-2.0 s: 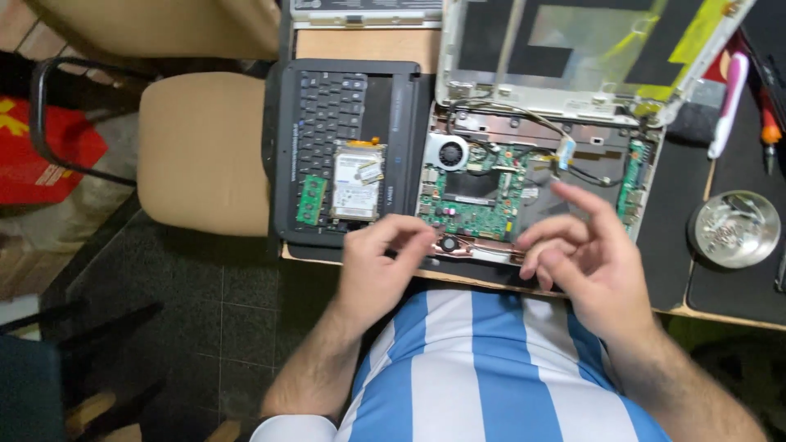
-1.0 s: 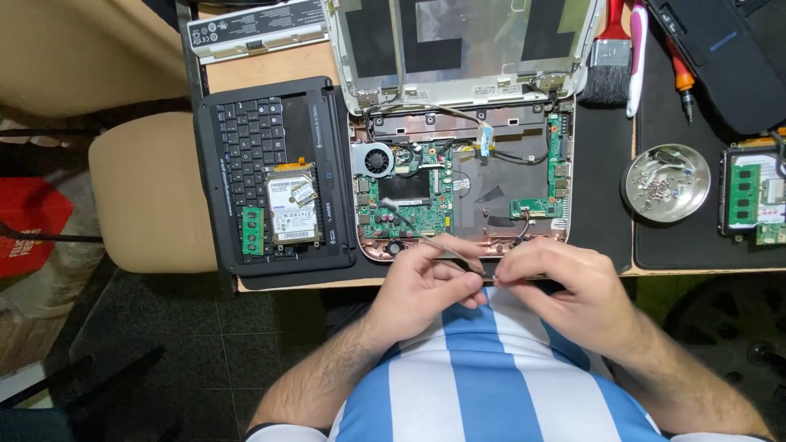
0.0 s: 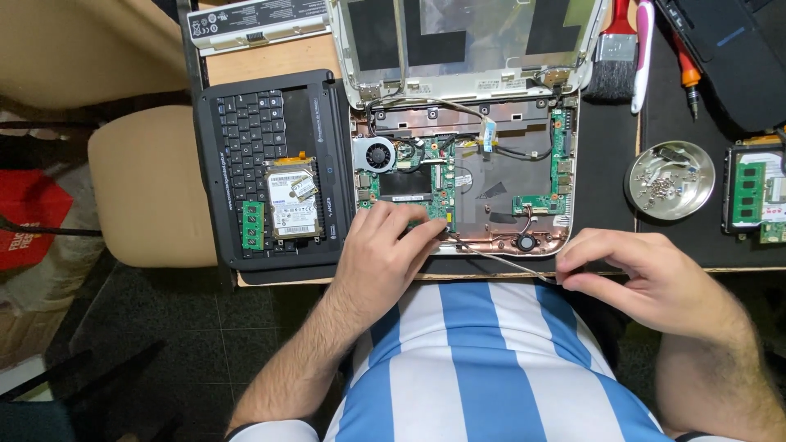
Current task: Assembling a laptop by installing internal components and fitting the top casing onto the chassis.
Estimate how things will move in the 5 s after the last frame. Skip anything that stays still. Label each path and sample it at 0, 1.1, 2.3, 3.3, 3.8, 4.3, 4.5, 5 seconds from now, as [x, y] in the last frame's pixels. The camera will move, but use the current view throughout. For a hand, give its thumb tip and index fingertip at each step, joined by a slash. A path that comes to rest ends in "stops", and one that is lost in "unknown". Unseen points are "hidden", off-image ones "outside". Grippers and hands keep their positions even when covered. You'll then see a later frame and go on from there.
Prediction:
thin speaker wire: [497, 259] [483, 241] [477, 234] [503, 234] [504, 234] hidden hidden hidden
left hand: [438, 236]/[437, 224] [431, 232]/[426, 227] [430, 228]/[414, 225] [484, 235]/[473, 233] [484, 230]/[474, 226] [521, 222]/[525, 211] [523, 230]/[520, 226] [520, 240]/[515, 237]
right hand: [571, 286]/[560, 271] [553, 247]/[546, 229] [549, 234]/[542, 216] [547, 216]/[537, 208] [550, 211]/[540, 207] [552, 204]/[552, 201] stops

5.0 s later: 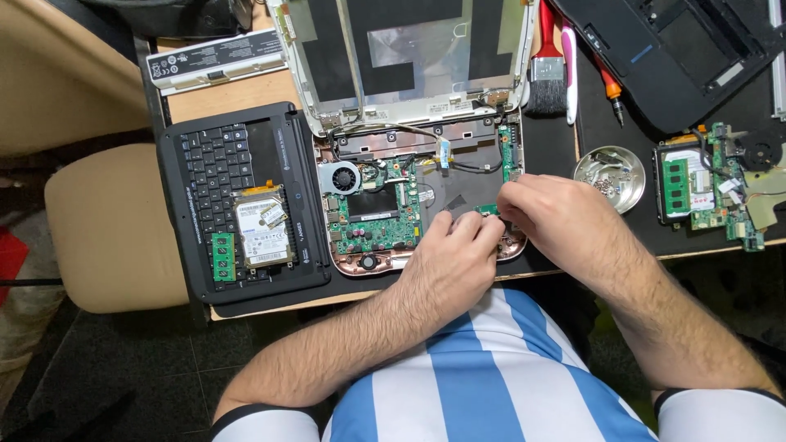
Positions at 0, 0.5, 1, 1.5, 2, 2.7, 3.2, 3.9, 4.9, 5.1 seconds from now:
black palmrest top casing: [675, 43] [675, 43] [675, 43] [675, 43] [675, 43] [673, 30] outside [495, 273] [415, 275] [419, 271]
gray display cable with blue tape: [445, 152] [445, 152] [445, 152] [445, 152] [445, 152] [445, 152] [445, 152] [445, 152] [435, 130] [432, 123]
left hand: [487, 247]/[482, 245] [425, 240]/[427, 228] [397, 258]/[400, 251] [401, 265]/[405, 262] [401, 271]/[406, 266] [415, 276]/[398, 293] [415, 274]/[397, 291] [354, 288]/[375, 267] [332, 273]/[335, 251] [334, 264]/[338, 243]
right hand: [511, 213]/[510, 211] [508, 224]/[511, 226] [484, 249]/[484, 247] outside/[526, 436] outside [634, 97]/[677, 26] [626, 101]/[682, 14] [529, 334]/[505, 255] [444, 129]/[463, 134] [447, 124]/[451, 128]

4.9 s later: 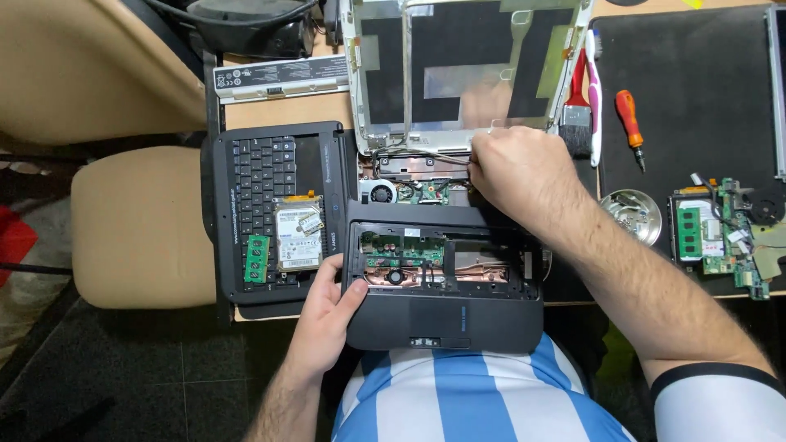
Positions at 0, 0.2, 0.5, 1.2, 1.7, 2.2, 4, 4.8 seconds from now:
black palmrest top casing: [446, 290] [450, 287] [454, 258] [457, 246] [460, 243] [464, 245] [452, 233] [450, 228]
gray display cable with blue tape: [467, 161] [466, 155] [448, 166] [437, 216] stops
left hand: [363, 283]/[364, 263] [365, 275]/[367, 256] [366, 252]/[369, 232] [374, 240]/[375, 222] [368, 256]/[362, 234] [452, 229]/[449, 225] unknown
right hand: [478, 161]/[495, 167] [482, 157]/[485, 160] [456, 174]/[458, 174] [476, 314]/[464, 254] [476, 305]/[467, 251] [484, 305]/[472, 253] [470, 290]/[464, 241] [466, 285]/[461, 235]

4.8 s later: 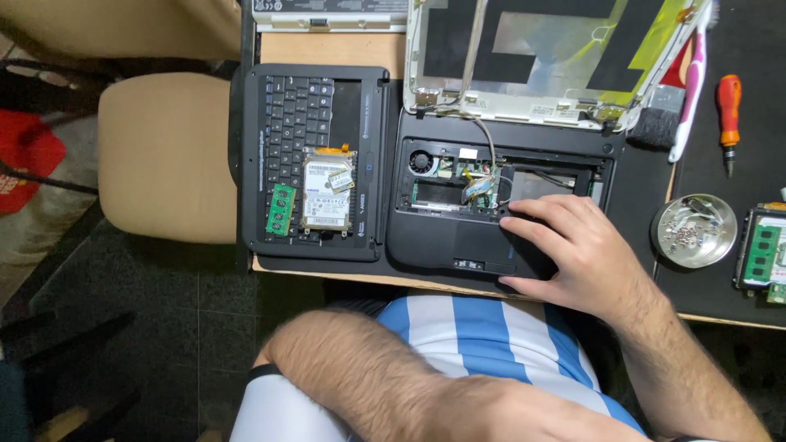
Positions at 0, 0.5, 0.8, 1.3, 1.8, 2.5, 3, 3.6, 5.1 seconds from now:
open white laptop chassis with lid: [511, 113] [511, 113] [506, 117] [504, 144] [508, 154] [510, 154] [514, 153] [513, 158] [528, 168]
black palmrest top casing: [495, 214] [497, 216] [496, 217] [497, 238] [503, 245] [500, 248] [503, 248] [505, 253] [517, 266]
right hand: [499, 275]/[504, 221] [500, 277]/[503, 223] [498, 282]/[500, 225] [505, 307]/[499, 246] [517, 322]/[501, 258] [534, 333]/[532, 257] [565, 318]/[574, 265] [610, 287]/[640, 226] [608, 288]/[580, 271]

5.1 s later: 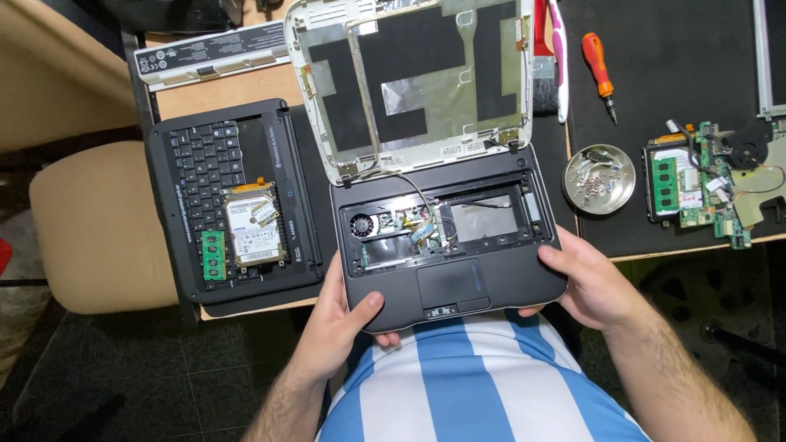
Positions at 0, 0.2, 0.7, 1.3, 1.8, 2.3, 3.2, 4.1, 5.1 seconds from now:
open white laptop chassis with lid: [431, 155] [432, 152] [427, 151] [431, 149] [423, 134] [413, 130] stops
black palmrest top casing: [446, 248] [445, 245] [443, 242] [447, 243] [432, 226] [425, 225] stops
gray display cable with blue tape: [424, 231] [424, 231] [424, 231] [424, 231] [424, 231] [424, 231] [424, 231] [425, 173] [447, 144]
left hand: [381, 292]/[354, 239] [376, 287]/[351, 240] [382, 294]/[343, 238] [354, 276]/[370, 256] [346, 255]/[325, 215] [353, 251]/[329, 204] [390, 233]/[359, 209] [416, 185]/[420, 184] [415, 237]/[400, 238]
right hand: [539, 248]/[516, 238] [529, 251]/[511, 237] [519, 263]/[511, 219] [544, 232]/[519, 227] [516, 234]/[538, 173] [509, 257]/[534, 182] [486, 273]/[514, 176] [439, 176]/[432, 143] [582, 85]/[607, 56]

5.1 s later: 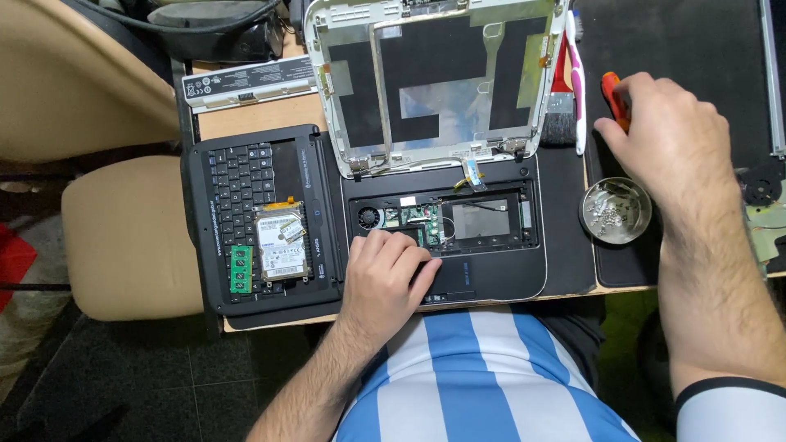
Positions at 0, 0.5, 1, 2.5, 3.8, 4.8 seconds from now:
orange-handled screwdriver: [615, 101] [640, 99] [495, 221] [483, 216] [482, 204] [477, 215]
left hand: [439, 258]/[424, 259] [441, 263]/[430, 244] [435, 260]/[427, 256] [437, 260]/[431, 247] [441, 262]/[431, 235] [438, 261]/[431, 235]
right hand: [600, 119]/[625, 94] [635, 116]/[641, 92] [488, 224]/[501, 202] [462, 229]/[481, 201] [465, 216]/[484, 187] [459, 230]/[476, 202]

